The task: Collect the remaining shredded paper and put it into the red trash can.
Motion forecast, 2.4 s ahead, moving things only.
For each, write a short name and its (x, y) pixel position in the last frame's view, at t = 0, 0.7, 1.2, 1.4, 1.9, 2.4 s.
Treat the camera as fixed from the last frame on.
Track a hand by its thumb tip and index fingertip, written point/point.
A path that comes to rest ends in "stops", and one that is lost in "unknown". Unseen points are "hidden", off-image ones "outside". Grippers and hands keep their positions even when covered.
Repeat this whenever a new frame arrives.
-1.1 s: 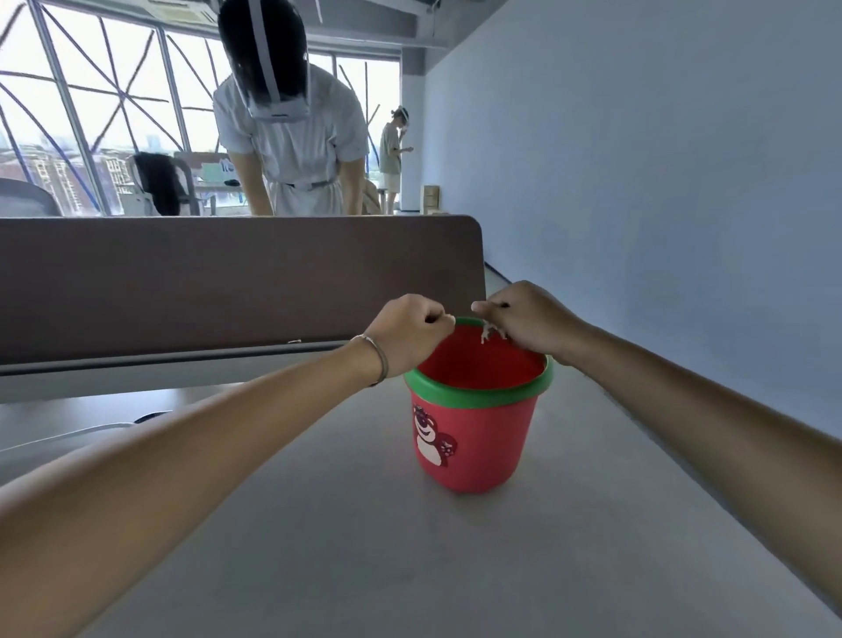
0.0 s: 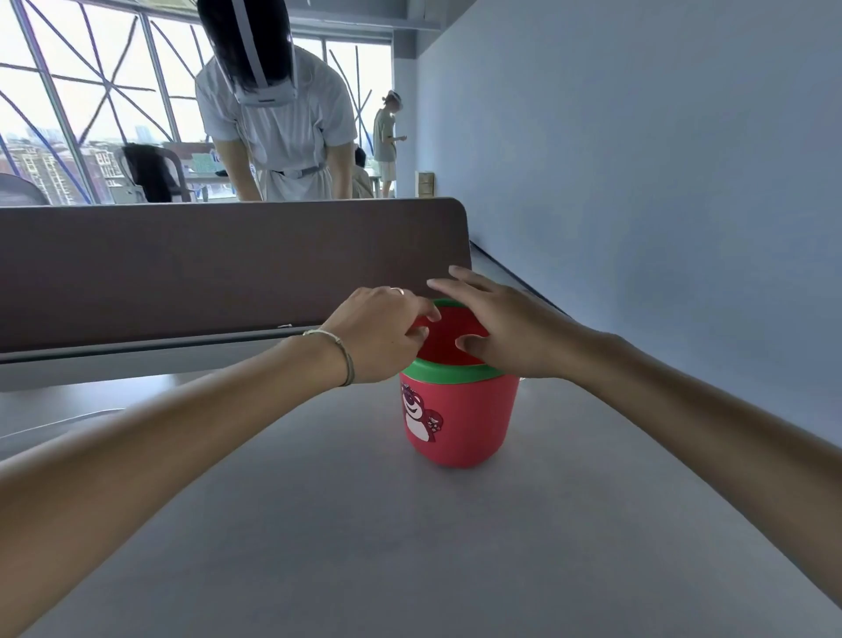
left hand: (426, 320)/(440, 311) (190, 612)/(215, 616) outside outside (236, 607)/(256, 550) (346, 356)/(356, 333)
right hand: (463, 341)/(434, 281) (257, 594)/(316, 601) outside outside (302, 554)/(324, 575) (408, 287)/(431, 319)

